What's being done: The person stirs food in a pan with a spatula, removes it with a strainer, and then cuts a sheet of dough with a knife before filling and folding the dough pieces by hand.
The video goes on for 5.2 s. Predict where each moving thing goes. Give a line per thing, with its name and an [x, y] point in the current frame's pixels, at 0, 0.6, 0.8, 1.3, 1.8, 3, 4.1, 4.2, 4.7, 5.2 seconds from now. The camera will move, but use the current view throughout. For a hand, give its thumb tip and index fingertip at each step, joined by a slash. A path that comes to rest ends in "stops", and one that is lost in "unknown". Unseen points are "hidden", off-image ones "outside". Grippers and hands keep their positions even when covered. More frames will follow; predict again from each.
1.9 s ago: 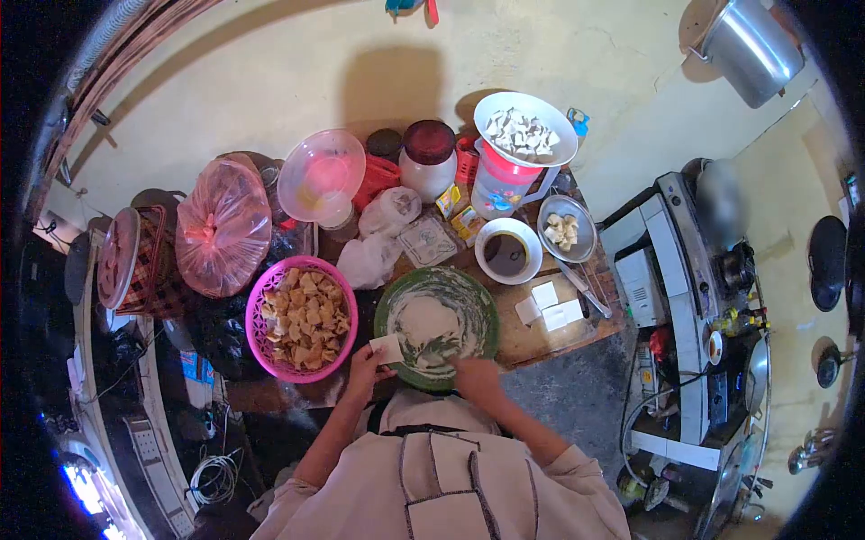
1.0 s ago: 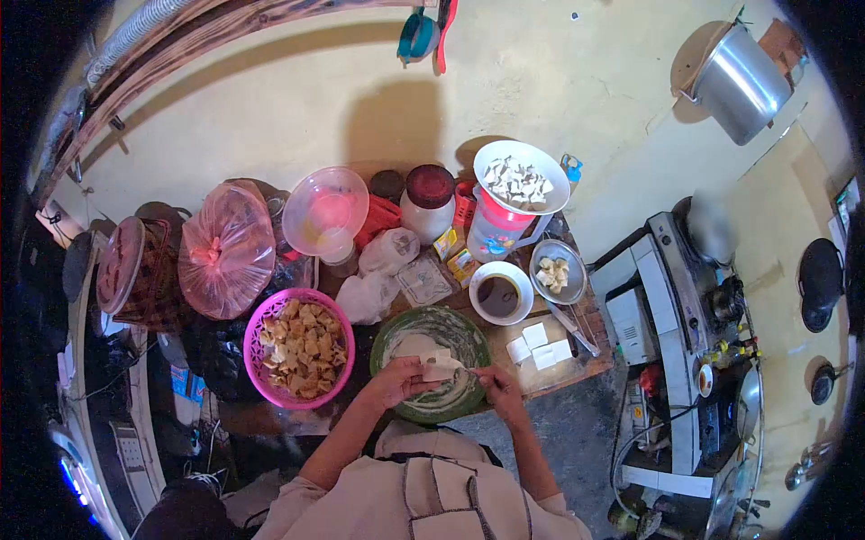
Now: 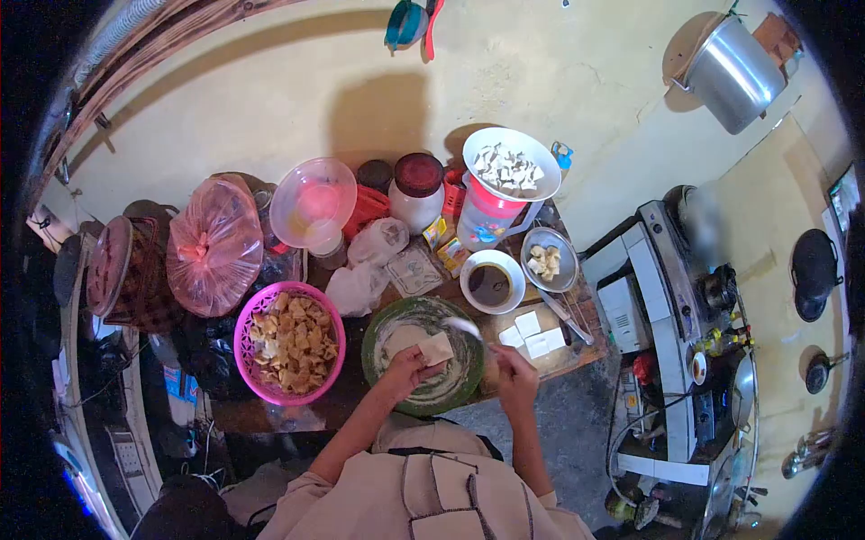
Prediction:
square dough wrapper: [435, 350] [449, 357] [450, 358] [448, 357] [457, 347] [462, 346] [468, 347] stops
left hand: [429, 356]/[438, 344] [437, 360]/[440, 354] [442, 360]/[444, 358] [442, 354]/[448, 354] [446, 343]/[451, 339] [450, 345]/[446, 336] [449, 346]/[452, 341] [450, 346]/[453, 342] [448, 341]/[455, 335] [457, 346]/[458, 336]
right hand: [504, 358]/[497, 349] [460, 368]/[463, 361] [455, 359]/[468, 345] [465, 365]/[473, 357] [466, 364]/[471, 359] [466, 356]/[469, 345] [470, 356]/[473, 346] [470, 357]/[473, 347] [465, 354]/[473, 336] [468, 353]/[479, 340]

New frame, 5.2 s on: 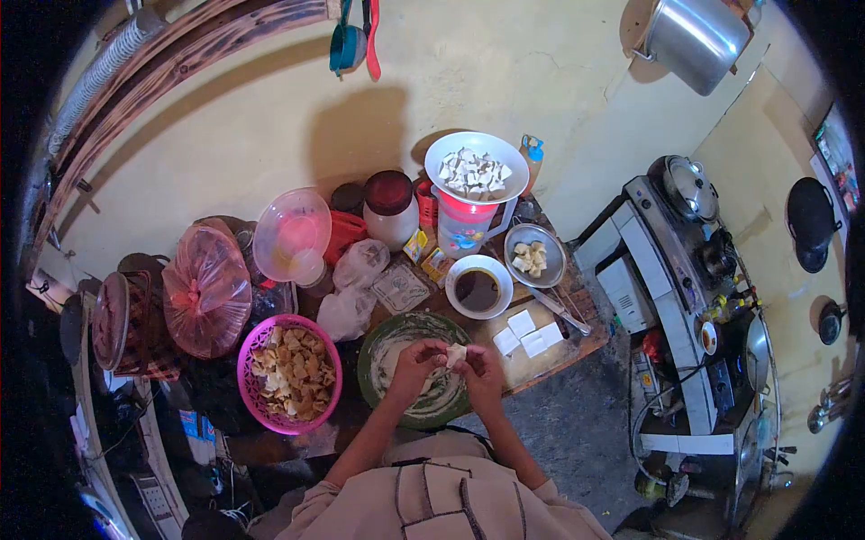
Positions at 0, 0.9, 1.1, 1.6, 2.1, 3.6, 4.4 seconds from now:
square dough wrapper: [456, 355] [447, 352] [452, 353] [451, 357] [478, 181] hidden hidden
square dough wrapper: [506, 340] [506, 340] [506, 340] [506, 340] [506, 340] [507, 359] [418, 377]
left hand: [444, 358]/[444, 349] [440, 360]/[436, 355] [442, 361]/[439, 352] [442, 362]/[441, 354] [380, 360]/[395, 358] [416, 375]/[425, 376] [415, 375]/[413, 369]
right hand: [456, 364]/[465, 349] [452, 367]/[459, 356] [458, 360]/[462, 351] [452, 362]/[460, 343] [490, 195]/[489, 178] [512, 352]/[506, 338] [446, 358]/[451, 347]

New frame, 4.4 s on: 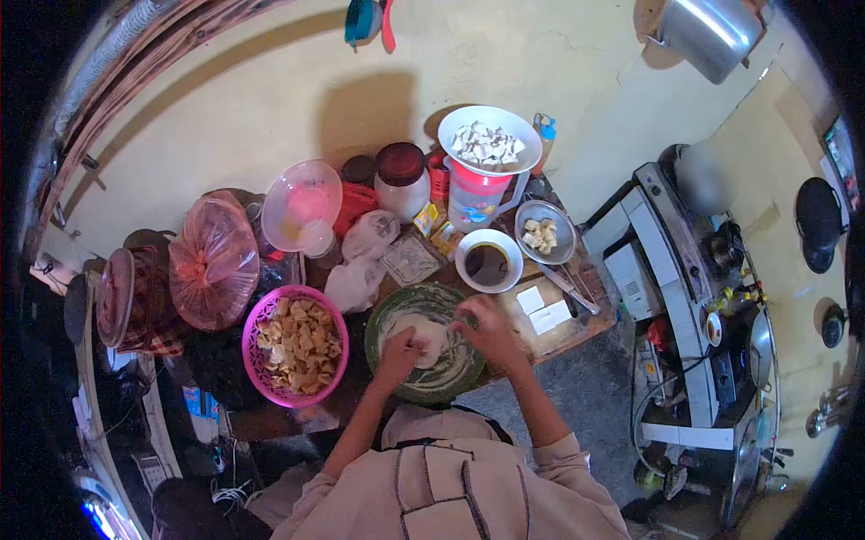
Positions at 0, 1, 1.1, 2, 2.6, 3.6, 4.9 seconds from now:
square dough wrapper: [426, 350] [380, 360] [380, 360] [383, 363] [409, 360] [428, 350] [427, 351]
left hand: [423, 347]/[421, 341] [380, 362]/[382, 356] [380, 362]/[383, 355] [381, 364]/[385, 356] [407, 370]/[407, 367] [417, 356]/[431, 350] [429, 358]/[437, 344]
right hand: [456, 328]/[461, 317] [474, 344]/[473, 336] [469, 356]/[469, 348] [473, 359]/[472, 353] [492, 349]/[487, 347] [497, 354]/[492, 349] [442, 346]/[447, 340]

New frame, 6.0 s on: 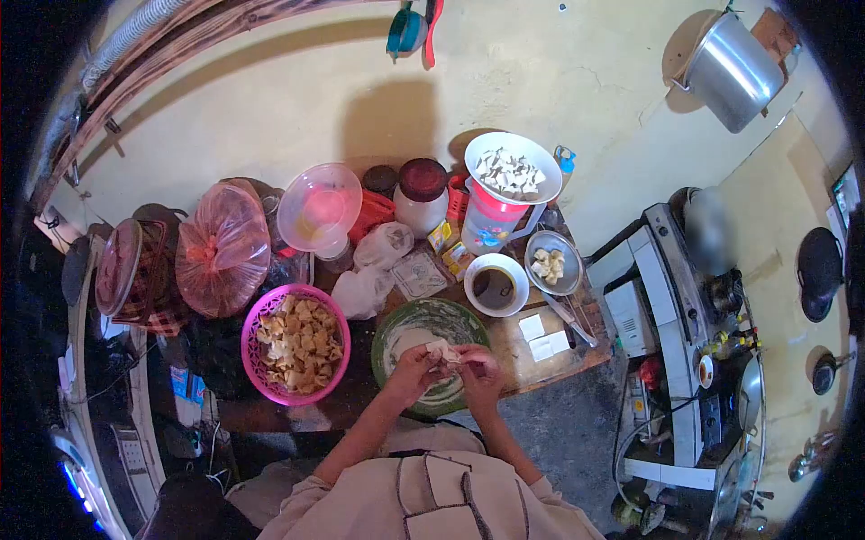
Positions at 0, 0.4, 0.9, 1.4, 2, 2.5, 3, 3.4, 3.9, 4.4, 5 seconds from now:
square dough wrapper: [443, 352] [442, 349] [439, 346] [430, 344] [432, 350] [433, 346] [439, 345] [444, 343] [450, 347] stops
left hand: [435, 351]/[444, 350] [435, 349]/[439, 345] [437, 347]/[435, 339] [426, 346]/[417, 334] [422, 344]/[417, 340] [425, 343]/[423, 338] [433, 346]/[431, 336] [439, 352]/[437, 344] [447, 353]/[446, 340] [451, 353]/[453, 343] [450, 346]/[447, 336]
right hand: [453, 365]/[461, 357] [457, 363]/[468, 348] [449, 360]/[453, 349] [439, 358]/[443, 352] [445, 352]/[448, 347] [445, 351]/[446, 346] [447, 352]/[447, 346] [460, 350]/[464, 343] [459, 350]/[462, 343] [464, 354]/[471, 343] [463, 351]/[464, 333]

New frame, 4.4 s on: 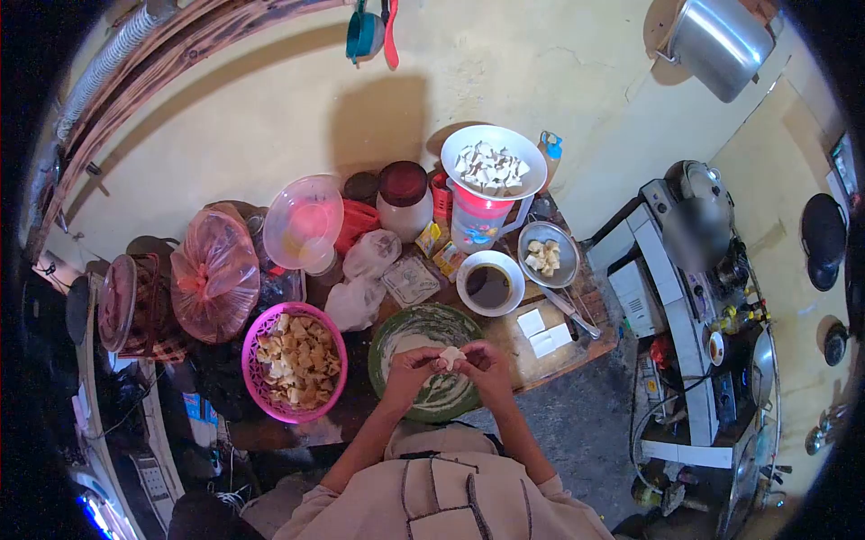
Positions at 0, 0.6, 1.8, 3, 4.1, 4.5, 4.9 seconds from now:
metal spoon: [484, 373] [484, 373] [484, 373] [460, 371] [441, 368] [435, 377] [437, 379]
square dough wrapper: [530, 323] [530, 323] [531, 322] [394, 378] [388, 384] stops
left hand: [443, 363]/[445, 352] [440, 357]/[437, 346] [412, 366]/[420, 368] [392, 380]/[389, 380] [381, 385]/[380, 387] stops
right hand: [455, 363]/[462, 352] [453, 361]/[454, 342] [530, 335]/[548, 317] [486, 372]/[503, 357] [467, 378]/[466, 372] [462, 388]/[461, 379] [463, 391]/[463, 386]

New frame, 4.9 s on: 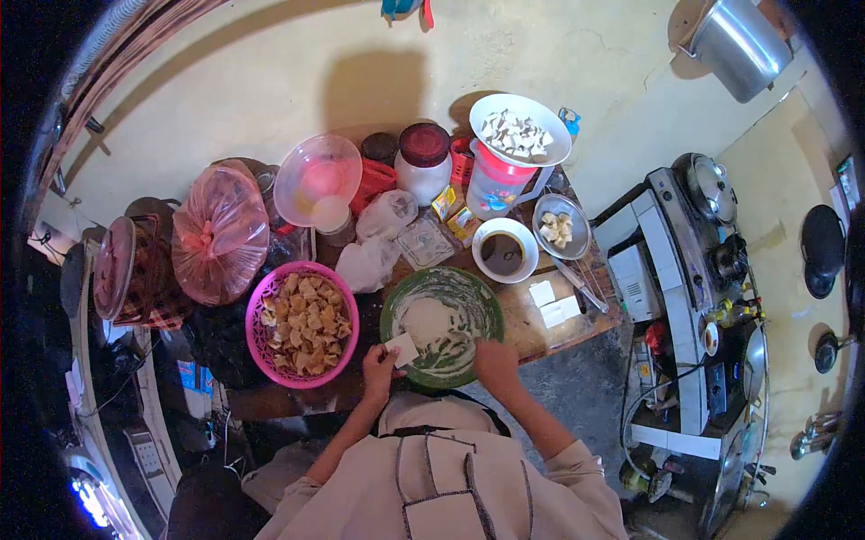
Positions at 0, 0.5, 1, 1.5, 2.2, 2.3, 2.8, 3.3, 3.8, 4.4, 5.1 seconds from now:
metal spoon: [462, 339] [476, 337] [484, 333] [476, 339] [486, 325] [490, 314] hidden hidden hidden hidden hidden
square dough wrapper: [401, 350] [409, 356] [460, 341] [456, 332] [454, 339] [453, 338] [462, 333] [475, 339] [472, 330] [477, 325] [479, 328]
left hand: [397, 350]/[396, 349] [405, 358]/[397, 351] [444, 339]/[453, 339] [442, 332]/[452, 327] [442, 337]/[452, 337] [442, 337]/[452, 335] [453, 331]/[463, 327] [468, 336]/[470, 340] [468, 331]/[470, 325] [473, 328]/[473, 317] [468, 323]/[479, 315]
right hand: [477, 356]/[477, 351] [514, 345]/[503, 340] [515, 343]/[504, 334] [501, 357]/[496, 344] [508, 347]/[502, 338] [512, 341]/[507, 334] [476, 351]/[479, 346] [479, 334]/[488, 327] [483, 345]/[491, 343] [487, 338]/[498, 338] [490, 342]/[493, 343]

